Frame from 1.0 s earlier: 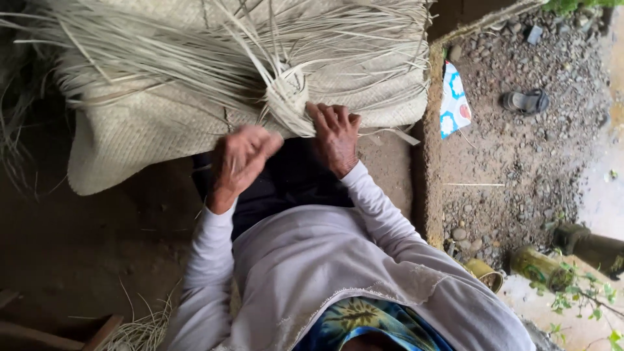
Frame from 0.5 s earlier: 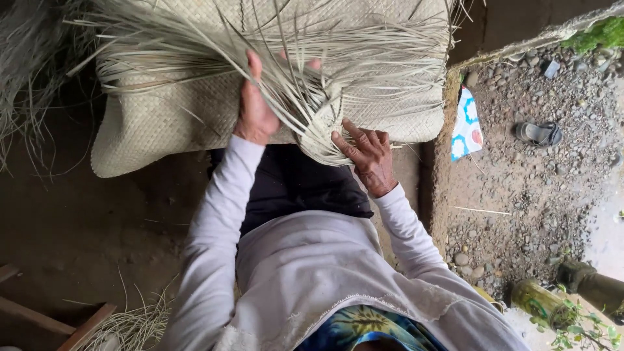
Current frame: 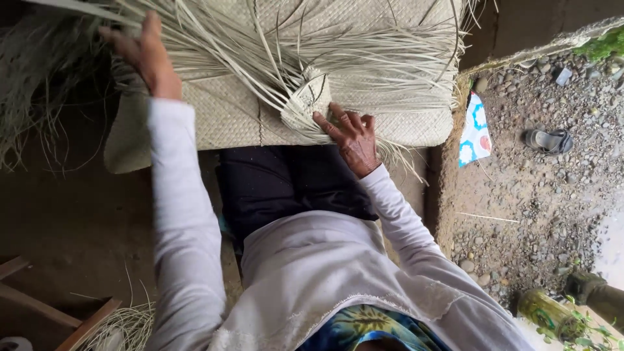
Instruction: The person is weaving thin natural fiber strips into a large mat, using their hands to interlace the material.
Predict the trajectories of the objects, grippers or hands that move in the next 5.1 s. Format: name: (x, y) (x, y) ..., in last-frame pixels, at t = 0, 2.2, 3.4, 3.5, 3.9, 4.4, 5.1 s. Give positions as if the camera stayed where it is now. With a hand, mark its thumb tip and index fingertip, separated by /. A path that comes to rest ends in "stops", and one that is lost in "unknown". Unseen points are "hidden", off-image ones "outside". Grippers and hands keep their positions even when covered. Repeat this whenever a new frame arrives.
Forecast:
left hand: (163, 12)/(111, 15) (291, 92)/(289, 91) (281, 88)/(269, 81) (280, 88)/(268, 81) (276, 94)/(267, 87) (270, 100)/(267, 94) (272, 104)/(270, 98)

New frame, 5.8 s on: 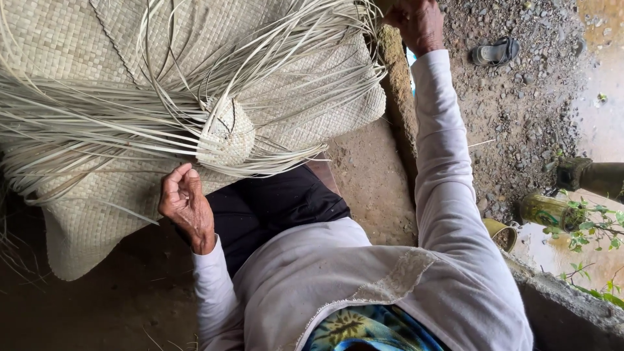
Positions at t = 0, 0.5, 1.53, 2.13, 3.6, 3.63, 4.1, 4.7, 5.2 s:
thin pale fiber strip: hidden hidden (411, 3) (287, 149) (227, 216) (228, 216) (230, 179) outside (225, 254)
left hand: (190, 170)/(189, 166) (198, 173)/(197, 169) (191, 182)/(190, 177) (287, 168)/(286, 160) (235, 198)/(234, 209) (236, 200)/(234, 211) (145, 248)/(161, 243) outside (245, 201)/(244, 197)
right hand: (390, 9)/(388, 13) (359, 17)/(355, 14) outside (289, 144)/(290, 148) (237, 194)/(243, 189) (239, 192)/(245, 189) (313, 97)/(313, 100) (397, 52)/(393, 60) (268, 187)/(273, 188)

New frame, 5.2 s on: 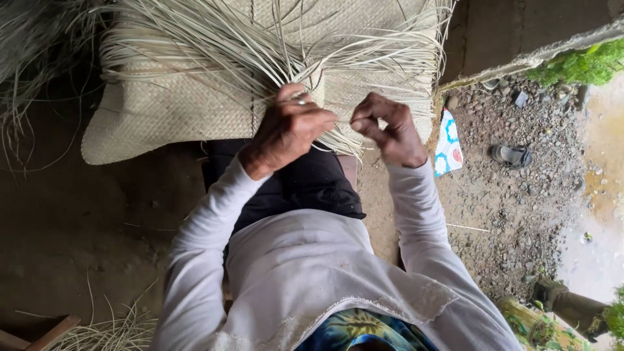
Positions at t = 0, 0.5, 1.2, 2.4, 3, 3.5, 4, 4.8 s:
thin pale fiber strip: (343, 122) (350, 130) (297, 152) (541, 173) (388, 174) (379, 176) stops
left hand: (333, 124)/(335, 119) (238, 133)/(235, 142) (286, 153)/(287, 152) (184, 120)/(183, 126) (246, 144)/(246, 144) (248, 137)/(248, 134) (289, 129)/(288, 128) (289, 126)/(288, 124)
right hand: (353, 123)/(355, 127) (460, 116)/(454, 123) (296, 157)/(277, 134) (520, 192)/(512, 194) (384, 193)/(381, 195) (454, 139)/(455, 137) (439, 77)/(435, 73) (432, 66)/(435, 62)

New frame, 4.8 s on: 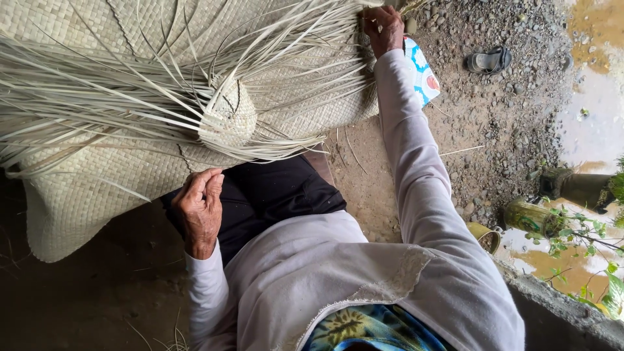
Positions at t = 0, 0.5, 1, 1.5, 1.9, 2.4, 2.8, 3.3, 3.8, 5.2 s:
left hand: (219, 174)/(218, 171) (222, 175)/(221, 171) (224, 177)/(223, 172) (225, 178)/(223, 174) (222, 179)/(221, 174) (223, 178)/(222, 174) (223, 178)/(222, 173) (225, 176)/(224, 172) (227, 175)/(226, 171) (293, 159)/(295, 145)
right hand: (365, 18)/(366, 13) (365, 23)/(366, 15) (350, 24)/(349, 24) (335, 29)/(334, 24) (373, 21)/(356, 12) (361, 12)/(355, 9) (358, 6)/outside (357, 9)/(352, 0) (355, 12)/(357, 10) (295, 161)/(297, 164)

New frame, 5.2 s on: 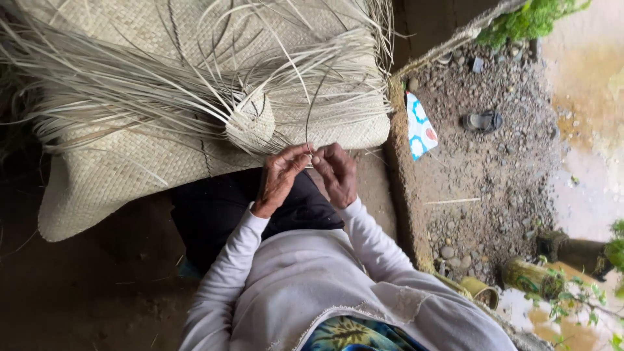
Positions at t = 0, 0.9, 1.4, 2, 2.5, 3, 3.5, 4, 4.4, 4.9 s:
long pale fiber strip: (309, 122) (316, 149) (349, 178) (326, 175) (284, 184) (277, 186) (276, 188) (276, 193) (287, 197) (197, 191)
left hand: (311, 156)/(314, 146) (318, 202)/(315, 207) (308, 195)/(306, 201) (231, 182)/(230, 185) (271, 191)/(272, 194) (269, 191)/(267, 196) (271, 194)/(269, 202) (274, 194)/(273, 205) (280, 217)/(280, 228) (65, 250)/(69, 237)
right hand: (313, 155)/(314, 160) (355, 148)/(355, 150) (394, 152)/(387, 142) (466, 137)/(460, 134) (295, 176)/(294, 176) (286, 185)/(285, 185) (284, 186)/(282, 188) (275, 195)/(277, 196) (301, 164)/(300, 165) (336, 140)/(335, 143)

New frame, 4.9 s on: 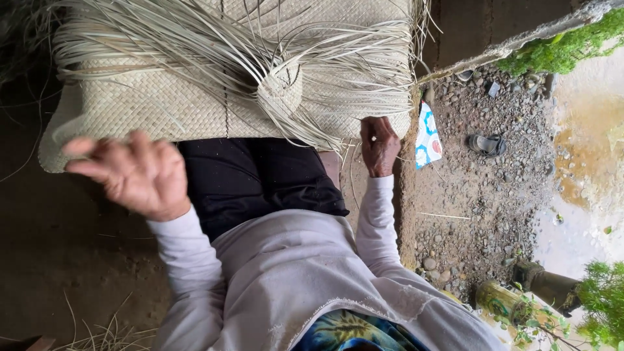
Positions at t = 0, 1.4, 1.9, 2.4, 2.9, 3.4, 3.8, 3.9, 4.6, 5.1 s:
long pale fiber strip: (224, 139) (230, 130) (207, 150) (277, 143) (228, 137) (191, 165) (239, 138) (246, 120) (175, 153) (139, 195)
left hand: (85, 166)/(96, 151) (60, 143)/(75, 154) (284, 154)/(285, 150) (266, 148)/(269, 147) (40, 158)/(55, 160) (271, 163)/(268, 166) (205, 134)/(211, 137) (247, 143)/(248, 126) (266, 154)/(262, 148) (269, 158)/(267, 159)
right hand: (364, 121)/(362, 125) (460, 104)/(460, 101) (283, 146)/(277, 154) (296, 134)/(297, 136) (428, 113)/(421, 119) (275, 146)/(270, 158) (284, 146)/(284, 150) (280, 129)/(279, 133) (268, 155)/(264, 155) (277, 157)/(274, 159)

